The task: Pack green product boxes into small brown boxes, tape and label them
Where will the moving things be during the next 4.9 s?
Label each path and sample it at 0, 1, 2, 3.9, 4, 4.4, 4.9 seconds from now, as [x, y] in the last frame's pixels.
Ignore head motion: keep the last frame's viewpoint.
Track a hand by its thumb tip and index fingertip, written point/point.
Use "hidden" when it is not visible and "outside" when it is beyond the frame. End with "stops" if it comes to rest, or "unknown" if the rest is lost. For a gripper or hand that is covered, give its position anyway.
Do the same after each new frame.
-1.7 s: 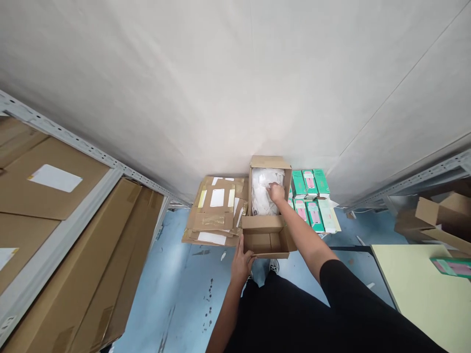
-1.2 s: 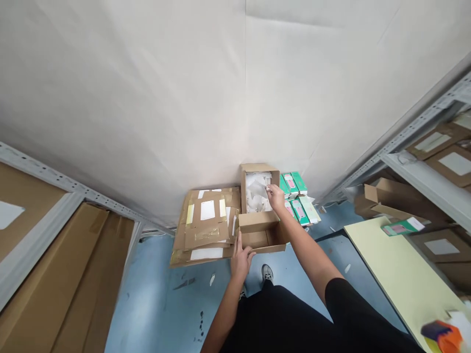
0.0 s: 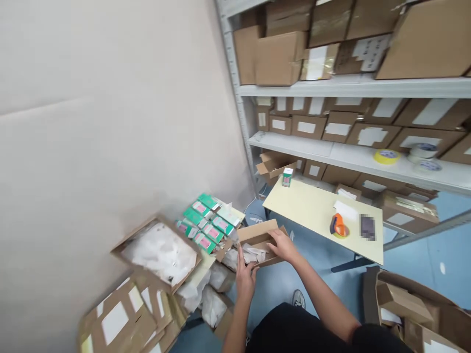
small brown cardboard box: [260, 245] [305, 192] [299, 189] [302, 188] [302, 186] [300, 207] [283, 235]
green product box: [287, 177] [287, 177] [281, 174] [302, 196] [301, 195] [297, 214] [279, 240]
clear plastic padding: [252, 254] [298, 190] hidden hidden hidden hidden hidden
left hand: [255, 267]/[257, 266] [294, 199]/[295, 199] [282, 168]/[280, 166] [291, 196]/[291, 197] unknown
right hand: [269, 244]/[264, 231] [317, 190]/[319, 183] unknown

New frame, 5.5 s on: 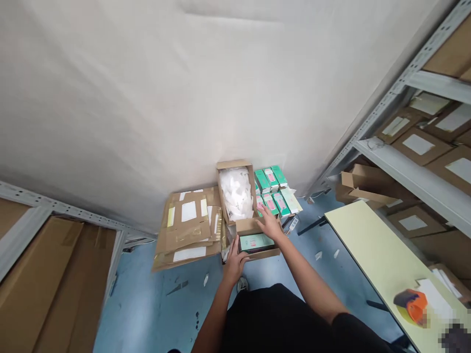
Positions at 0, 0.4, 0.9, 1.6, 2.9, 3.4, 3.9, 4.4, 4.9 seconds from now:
small brown cardboard box: [257, 240] [240, 232] [236, 229] [257, 227] [426, 273] [406, 240] [405, 239] [397, 242] [398, 243]
green product box: [256, 241] [239, 232] [237, 230] [254, 229] [421, 275] [403, 240] [400, 238] [396, 244] [397, 243]
clear plastic padding: hidden [231, 193] [231, 188] [253, 226] [418, 267] hidden hidden hidden hidden
left hand: [247, 256]/[249, 257] [234, 247]/[236, 248] [231, 245]/[234, 246] [247, 243]/[251, 244] [394, 266]/[393, 269] [376, 237]/[378, 237] unknown
right hand: [257, 221]/[255, 208] [227, 202]/[229, 188] [230, 193]/[228, 193] [260, 232]/[259, 217] [440, 295]/[460, 289] [423, 261]/[436, 256] [417, 265]/[433, 262] [400, 258]/[411, 261] [408, 262]/[413, 265]

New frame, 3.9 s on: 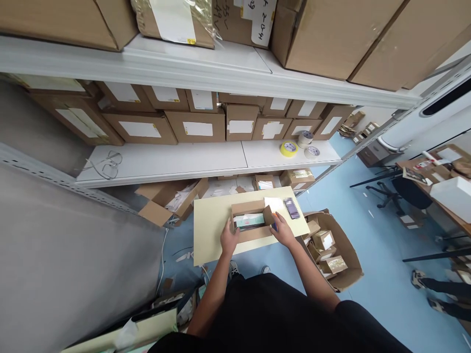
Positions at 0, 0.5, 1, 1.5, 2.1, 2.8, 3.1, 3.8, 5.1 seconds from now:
orange and blue tape dispenser: [281, 224] [281, 224] [281, 224] [281, 224] [281, 224] [275, 222] [271, 220] [259, 216] [259, 217]
right hand: [271, 228]/[270, 214] [263, 230]/[265, 217] [266, 221]/[266, 215] [265, 221]/[271, 210] [262, 223]/[261, 216] [273, 229]/[273, 226] unknown

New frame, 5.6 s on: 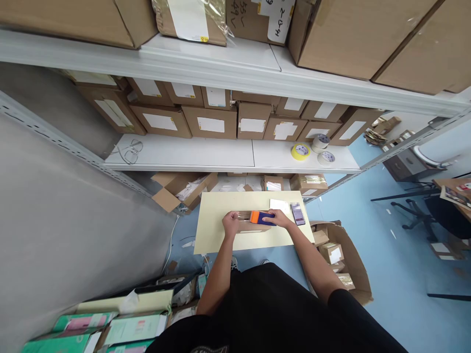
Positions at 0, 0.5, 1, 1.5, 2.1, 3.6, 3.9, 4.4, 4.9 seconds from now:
small brown cardboard box: [252, 223] [252, 223] [252, 223] [252, 223] [258, 222] [225, 223] [244, 225] [260, 225] [236, 224]
orange and blue tape dispenser: [261, 218] [259, 219] [257, 220] [257, 221] [262, 220] [227, 219] [246, 222] [292, 231] [242, 223]
left hand: [237, 213]/[240, 213] [225, 218]/[228, 219] [229, 221]/[232, 222] [234, 222]/[229, 217] [246, 234]/[248, 212] [216, 213]/[216, 213] [235, 215]/[236, 215] [250, 217]/[249, 215] [217, 215]/[216, 212]
right hand: [263, 218]/[270, 220] [261, 219]/[267, 221] [258, 220]/[263, 220] [256, 222]/[262, 220] [261, 221]/[269, 219] [226, 219]/[237, 215] [244, 220]/[256, 217] [292, 230]/[301, 233] [242, 222]/[250, 223]

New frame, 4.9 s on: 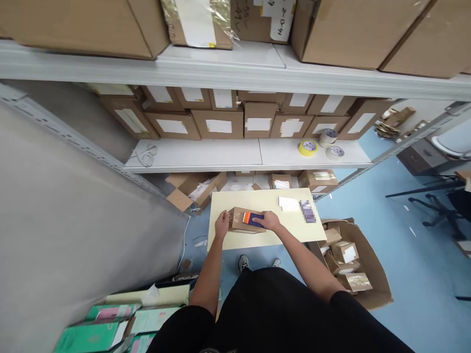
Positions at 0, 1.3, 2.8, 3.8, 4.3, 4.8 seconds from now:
small brown cardboard box: [247, 221] [268, 225] [254, 219] [255, 217] [258, 207] [259, 204]
orange and blue tape dispenser: [252, 219] [301, 231] [278, 222] [293, 224] stops
left hand: [227, 213]/[226, 210] [254, 217]/[253, 214] [243, 212]/[244, 211] [246, 212]/[246, 214] [252, 219]/[248, 208] [276, 205]/[275, 199]
right hand: [252, 218]/[259, 220] [300, 228]/[307, 233] [275, 220]/[278, 220] [265, 224]/[264, 215] [274, 225]/[273, 211] unknown

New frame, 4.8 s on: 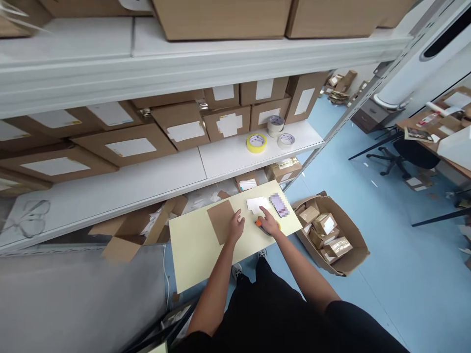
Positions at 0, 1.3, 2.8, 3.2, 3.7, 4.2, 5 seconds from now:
white label: [258, 205] [240, 211] [242, 204] [243, 206] [257, 217] [254, 217] [166, 231]
left hand: [243, 218]/[240, 210] [231, 209]/[231, 212] [253, 215]/[245, 213] [253, 216]/[244, 214] [259, 215]/[258, 216] [258, 216]/[258, 219] [159, 231]/[169, 231]

